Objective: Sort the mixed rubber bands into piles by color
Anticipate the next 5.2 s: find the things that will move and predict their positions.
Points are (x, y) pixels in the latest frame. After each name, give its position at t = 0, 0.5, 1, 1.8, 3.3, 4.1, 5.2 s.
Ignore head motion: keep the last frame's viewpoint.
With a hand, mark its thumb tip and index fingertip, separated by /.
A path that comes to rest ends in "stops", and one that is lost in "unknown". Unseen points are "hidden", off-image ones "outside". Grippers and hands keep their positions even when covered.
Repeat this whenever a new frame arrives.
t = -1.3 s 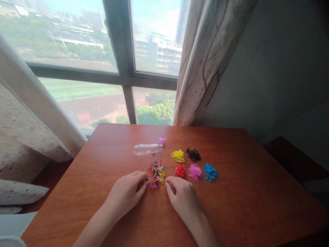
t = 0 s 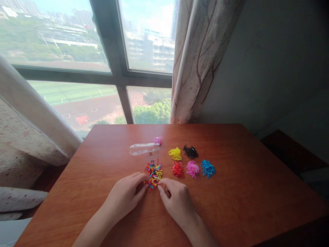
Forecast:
red rubber band: (157, 184) (157, 184) (174, 173) hidden hidden hidden hidden
red rubber band: hidden hidden hidden (148, 182) (180, 165) hidden hidden
left hand: (145, 185)/(150, 186) (145, 186)/(148, 187) (145, 186)/(149, 187) (145, 185)/(148, 186) (178, 166)/(176, 170) (146, 178)/(146, 180) (149, 188)/(152, 190)
right hand: (162, 186)/(158, 186) (162, 186)/(159, 186) (177, 176)/(175, 178) (174, 180)/(171, 179) (168, 188)/(165, 190) (167, 188)/(165, 190) (167, 189)/(162, 189)

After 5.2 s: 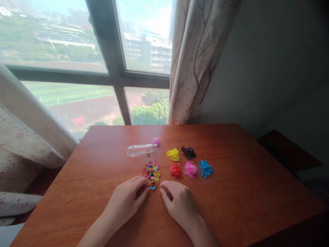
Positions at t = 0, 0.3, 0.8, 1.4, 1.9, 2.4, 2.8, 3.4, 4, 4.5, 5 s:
blue rubber band: (153, 188) (155, 191) (193, 174) (206, 173) hidden hidden hidden hidden hidden hidden hidden
red rubber band: hidden hidden hidden hidden hidden (148, 189) (147, 186) (147, 189) (161, 167) (169, 149) (177, 165)
left hand: (147, 189)/(150, 191) (148, 192)/(152, 194) (145, 190)/(148, 192) (144, 190)/(146, 193) (146, 192)/(147, 196) (142, 194)/(143, 196) (141, 189)/(145, 189) (141, 191)/(146, 191) (157, 168)/(161, 169) (168, 149)/(169, 151) (172, 167)/(176, 168)
right hand: (164, 190)/(160, 190) (162, 193)/(158, 194) (197, 178)/(194, 177) (208, 176)/(207, 175) (172, 187)/(167, 188) (172, 188)/(168, 191) stops

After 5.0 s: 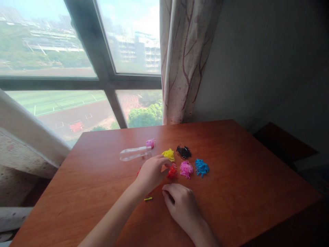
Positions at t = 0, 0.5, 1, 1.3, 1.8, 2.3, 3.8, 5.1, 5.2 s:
yellow rubber band: (148, 199) (148, 199) (148, 199) (148, 200) (147, 201) (144, 195) (146, 180) (166, 150) (165, 151)
black rubber band: hidden hidden (149, 198) (150, 198) (149, 198) (161, 188) hidden hidden hidden
left hand: (166, 169)/(172, 170) (156, 175)/(160, 175) (140, 201)/(144, 204) (142, 200)/(146, 204) (141, 202)/(145, 203) (139, 198)/(142, 201) (143, 183)/(145, 185) (163, 151)/(164, 153) (161, 151)/(163, 154)
right hand: (168, 192)/(163, 194) (168, 192)/(163, 195) (166, 193)/(162, 195) (157, 203)/(153, 202) (157, 201)/(153, 203) (167, 190)/(165, 196) (160, 200)/(156, 205) stops

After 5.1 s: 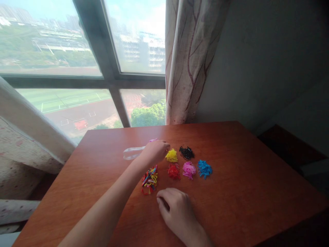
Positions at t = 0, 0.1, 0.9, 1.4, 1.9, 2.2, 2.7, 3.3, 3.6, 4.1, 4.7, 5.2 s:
red rubber band: hidden hidden hidden hidden hidden hidden (150, 193) (151, 192) (161, 184) (177, 178) hidden hidden
red rubber band: hidden hidden hidden hidden hidden hidden hidden hidden hidden (145, 194) (141, 190) (154, 189)
left hand: (166, 151)/(167, 153) (164, 151)/(166, 153) (138, 177)/(141, 174) (140, 185)/(144, 184) (138, 193)/(142, 195) (140, 194)/(142, 197) (142, 195)/(143, 198) (141, 196)/(143, 200) (141, 195)/(143, 199) (141, 195)/(143, 197) (138, 193)/(140, 196) (149, 191)/(152, 195)
right hand: (162, 200)/(159, 203) (162, 200)/(159, 203) (162, 191)/(157, 186) (160, 186)/(156, 184) (160, 189)/(155, 190) (160, 191)/(155, 193) (156, 194)/(154, 197) (157, 193)/(154, 195) (164, 186)/(163, 189) (179, 181)/(178, 183) (179, 181)/(178, 183) (172, 193)/(169, 198)

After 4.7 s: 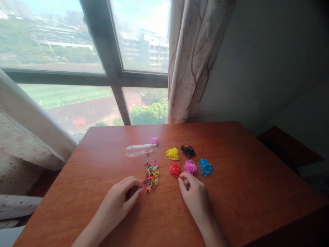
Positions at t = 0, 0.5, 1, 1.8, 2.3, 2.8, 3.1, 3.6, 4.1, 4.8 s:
red rubber band: (144, 187) (156, 186) (175, 172) hidden hidden hidden hidden hidden hidden hidden
black rubber band: hidden hidden hidden hidden hidden hidden hidden (156, 186) (155, 187) (191, 150)
left hand: (141, 189)/(143, 192) (152, 188)/(155, 192) (170, 176)/(171, 179) (139, 179)/(142, 179) (143, 185)/(147, 186) (144, 186)/(149, 187) (145, 187)/(149, 187) (146, 185)/(150, 185) (149, 186)/(158, 186) (141, 189)/(148, 189)
right hand: (181, 178)/(179, 181) (174, 190)/(170, 194) (171, 199)/(168, 202) (168, 191)/(165, 195) (162, 188)/(160, 190) (161, 190)/(160, 193) (162, 189)/(159, 192) (162, 189)/(158, 190) (161, 190)/(156, 188) (194, 151)/(192, 151)

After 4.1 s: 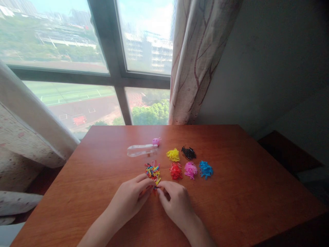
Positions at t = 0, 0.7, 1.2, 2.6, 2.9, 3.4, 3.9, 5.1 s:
black rubber band: (155, 187) (192, 151) (191, 154) hidden hidden hidden hidden hidden
red rubber band: hidden hidden hidden (160, 184) (172, 174) (172, 170) hidden hidden
left hand: (149, 187)/(158, 186) (142, 189)/(148, 190) (140, 190)/(147, 190) (154, 185)/(157, 189) (167, 177)/(168, 181) (167, 172)/(168, 174) (143, 180)/(147, 181) (144, 190)/(146, 195)
right hand: (161, 190)/(156, 189) (195, 153)/(193, 152) (195, 155)/(192, 153) (170, 196)/(165, 200) (171, 196)/(165, 199) (171, 197)/(165, 199) (170, 196)/(165, 200) (160, 196)/(156, 198)

